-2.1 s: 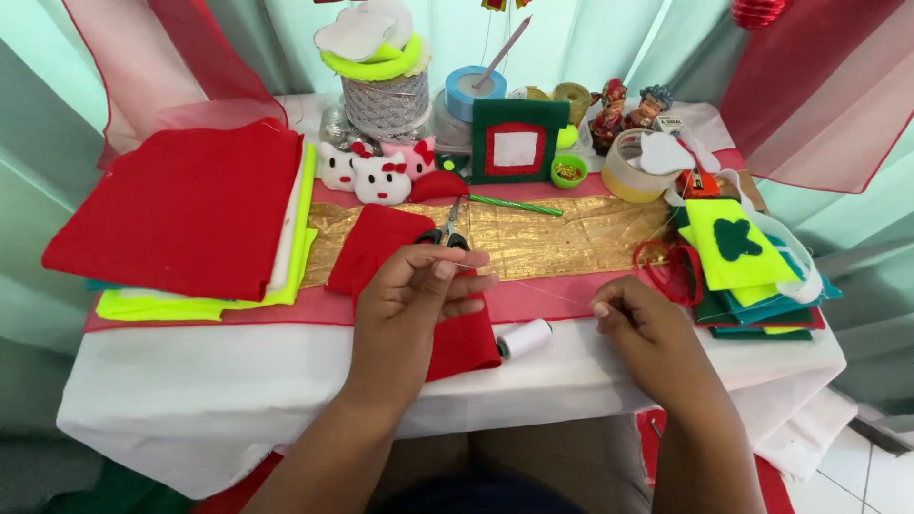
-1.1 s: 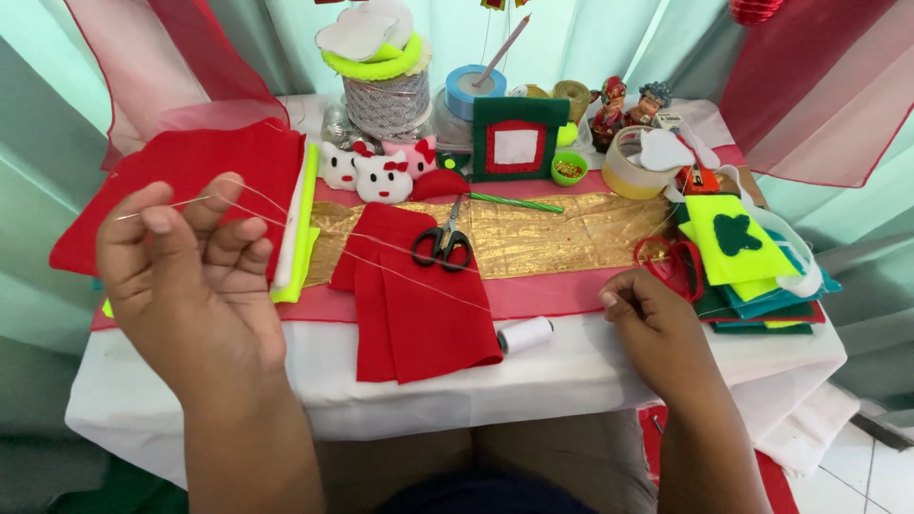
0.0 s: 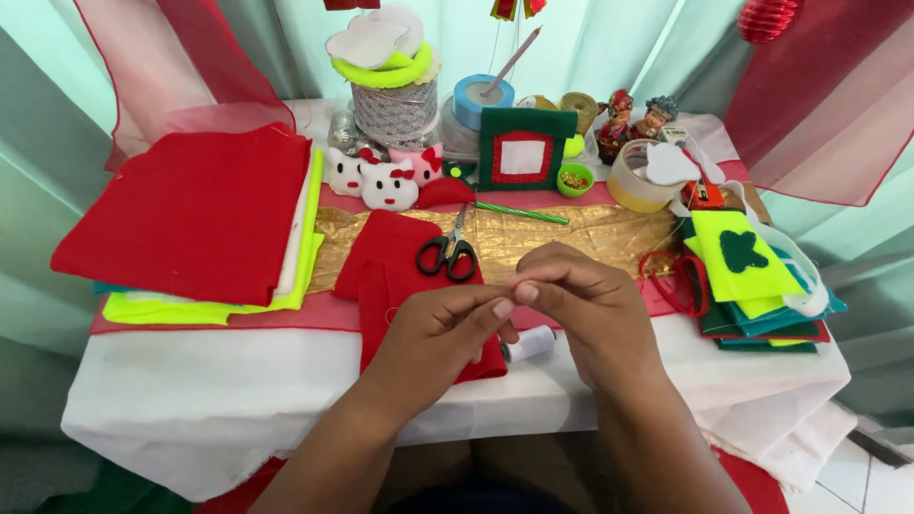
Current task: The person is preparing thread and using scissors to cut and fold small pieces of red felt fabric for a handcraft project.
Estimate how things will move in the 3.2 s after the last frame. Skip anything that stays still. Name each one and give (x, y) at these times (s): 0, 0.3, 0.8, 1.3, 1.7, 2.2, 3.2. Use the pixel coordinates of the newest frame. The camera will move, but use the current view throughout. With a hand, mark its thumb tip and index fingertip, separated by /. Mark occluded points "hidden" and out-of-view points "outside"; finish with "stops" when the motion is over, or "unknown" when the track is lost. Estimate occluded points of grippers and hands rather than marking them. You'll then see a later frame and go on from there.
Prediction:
sewing needle: (511, 296) (525, 298) (529, 297) (530, 295) (597, 262) (620, 278) (698, 253)
length of white thread: (508, 306) (513, 311) (515, 316) (515, 318) (546, 303) (537, 304) (592, 277)
left hand: (509, 300)/(528, 293) (499, 309)/(520, 300) (514, 326)/(515, 338) (516, 335)/(516, 344) (519, 343)/(513, 357) (478, 319)/(504, 267) (503, 290)/(521, 294)
right hand: (522, 288)/(516, 284) (537, 282)/(533, 274) (545, 279)/(543, 271) (542, 281)/(540, 273) (620, 252)/(610, 246) (637, 267)/(631, 256) (716, 238)/(714, 243)

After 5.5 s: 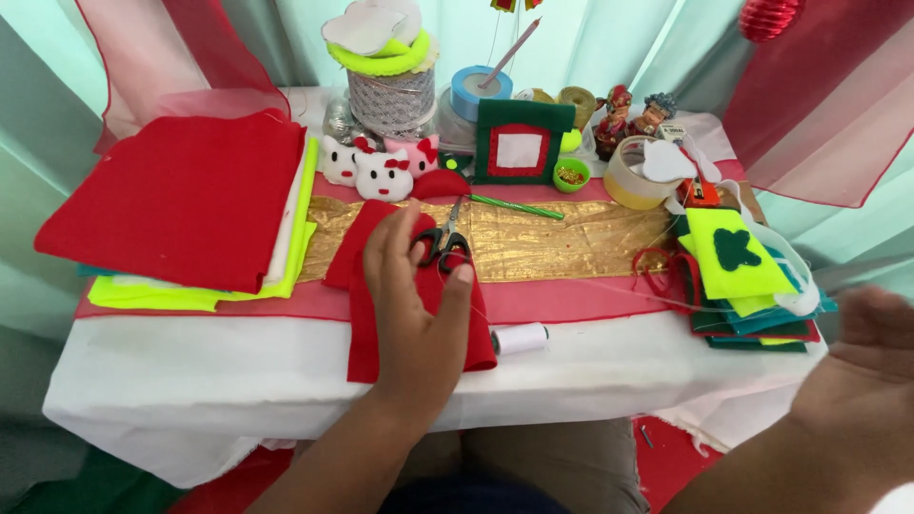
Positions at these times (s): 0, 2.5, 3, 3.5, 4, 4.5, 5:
sewing needle: hidden hidden hidden (760, 74) (697, 113) (643, 146) (595, 176)
length of white thread: hidden (476, 327) (512, 264) (579, 153) (611, 169) (477, 308) (472, 305)
left hand: (463, 269)/(426, 221) (457, 287)/(449, 299) (497, 272)/(525, 293) (419, 230)/(429, 245) (421, 227)/(436, 239) (424, 228)/(439, 240) (448, 240)/(449, 240)

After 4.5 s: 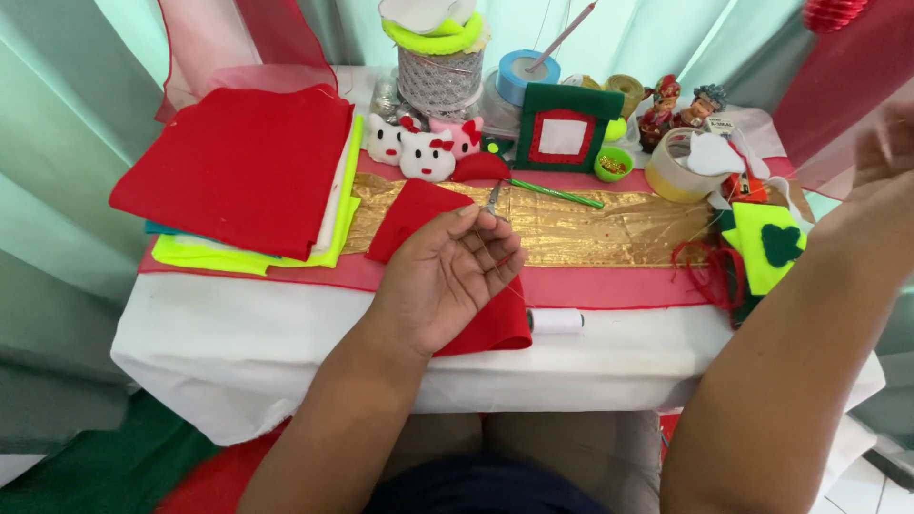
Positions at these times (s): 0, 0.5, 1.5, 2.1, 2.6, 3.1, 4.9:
sewing needle: (701, 140) (648, 168) (613, 188) (646, 203) (683, 217) (656, 202) hidden
length of white thread: (517, 293) (515, 288) (577, 211) (611, 236) (610, 239) (594, 228) (660, 221)
left hand: (475, 209)/(489, 222) (498, 223)/(497, 223) (568, 225)/(599, 195) (598, 259)/(604, 260) (512, 242)/(555, 181) (561, 241)/(580, 269) (463, 205)/(475, 215)
right hand: outside (667, 155)/(651, 163) (650, 159)/(620, 155) (681, 173)/(650, 168) (737, 199)/(707, 181) (708, 179)/(671, 187) unknown

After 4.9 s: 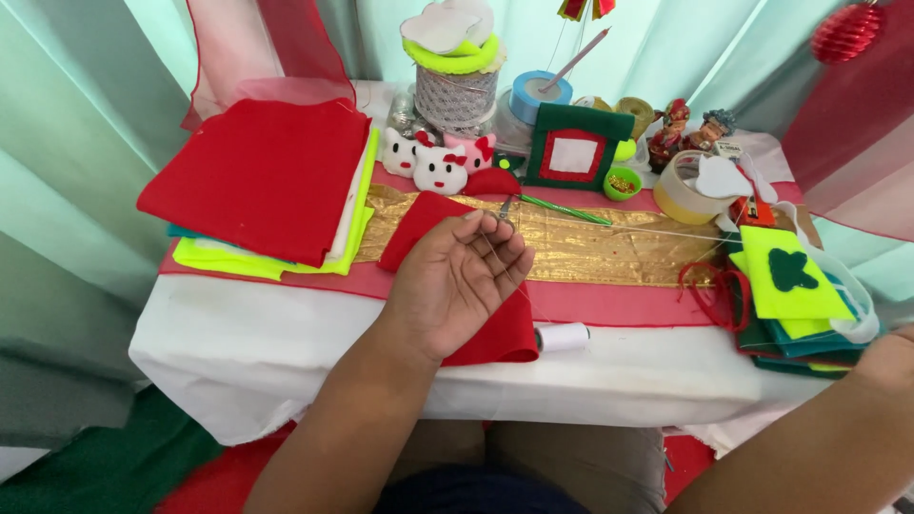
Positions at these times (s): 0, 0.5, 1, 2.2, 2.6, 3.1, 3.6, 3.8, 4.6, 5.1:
black-handled scissors: (501, 217) (501, 217) (501, 217) (573, 232) (565, 334) (560, 322) (557, 318) (558, 319) (596, 257) (607, 253)
length of white thread: (671, 234) (681, 241) (642, 301) (535, 299) (517, 297) (487, 297) (486, 297) (486, 298) (497, 304) (513, 294)
left hand: (477, 214)/(489, 223) (477, 214)/(491, 223) (480, 216)/(495, 221) (460, 244)/(480, 241) (488, 260)/(511, 265) (493, 265)/(518, 272) (495, 264)/(517, 271) (494, 265)/(518, 273) (494, 265)/(518, 273) (515, 289)/(533, 305)

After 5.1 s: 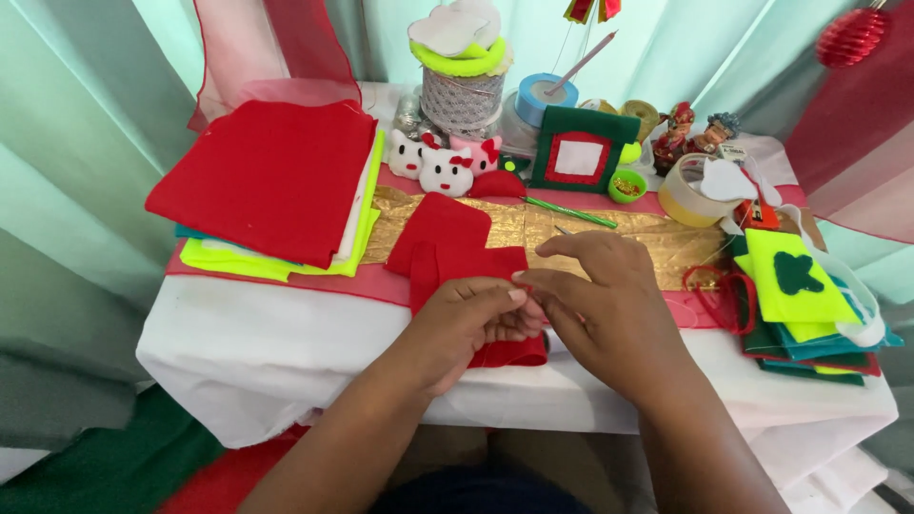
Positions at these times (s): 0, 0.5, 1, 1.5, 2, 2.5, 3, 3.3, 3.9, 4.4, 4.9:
length of white thread: (520, 297) (529, 305) (527, 326) (541, 312) (548, 299) (560, 285) (557, 292) (558, 293) (557, 292) (562, 298) (563, 298)
left hand: (521, 292)/(539, 308) (532, 306)/(544, 328) (532, 293)/(542, 310) (534, 303)/(542, 321) (537, 290)/(547, 307) (552, 283)/(562, 289) (556, 287)/(566, 291) (555, 291)/(564, 293) (534, 293)/(552, 282) (552, 301)/(559, 290) (552, 300)/(559, 288)
right hand: (541, 290)/(523, 279) (538, 294)/(539, 296) (534, 320)/(527, 313) (550, 325)/(546, 323) (562, 307)/(554, 306) (574, 284)/(567, 277) (569, 289)/(583, 280) (565, 286)/(560, 280) (577, 283)/(568, 279) (576, 284)/(567, 283) (573, 291)/(566, 290)

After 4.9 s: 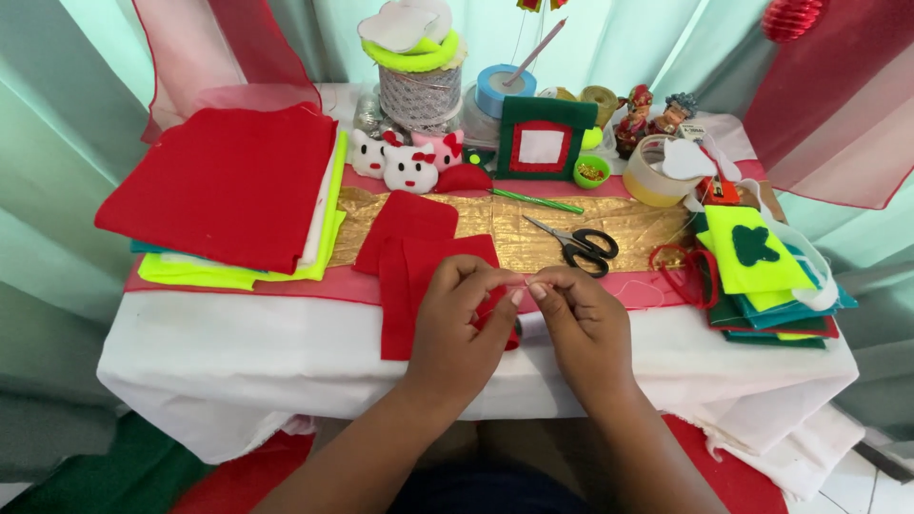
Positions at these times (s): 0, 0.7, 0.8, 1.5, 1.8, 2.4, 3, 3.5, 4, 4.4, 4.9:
length of white thread: (526, 287) (523, 290) (521, 290) (518, 291) (520, 287) (501, 295) (507, 319) (497, 328) (502, 297) (506, 295) (509, 294)
left hand: (514, 290)/(520, 278) (510, 294)/(515, 290) (510, 294)/(515, 291) (499, 287)/(507, 291) (488, 279)/(499, 287) (482, 278)/(492, 286) (508, 279)/(517, 316) (505, 290)/(514, 308) (486, 275)/(498, 292) (481, 273)/(495, 288) (494, 282)/(502, 299)
right hand: (535, 280)/(529, 279) (532, 279)/(525, 280) (530, 280)/(524, 281) (540, 283)/(534, 265) (553, 282)/(547, 263) (541, 287)/(538, 269) (511, 311)/(506, 308) (498, 316)/(492, 314) (497, 320)/(493, 313) (514, 305)/(509, 300) (513, 287)/(510, 280)

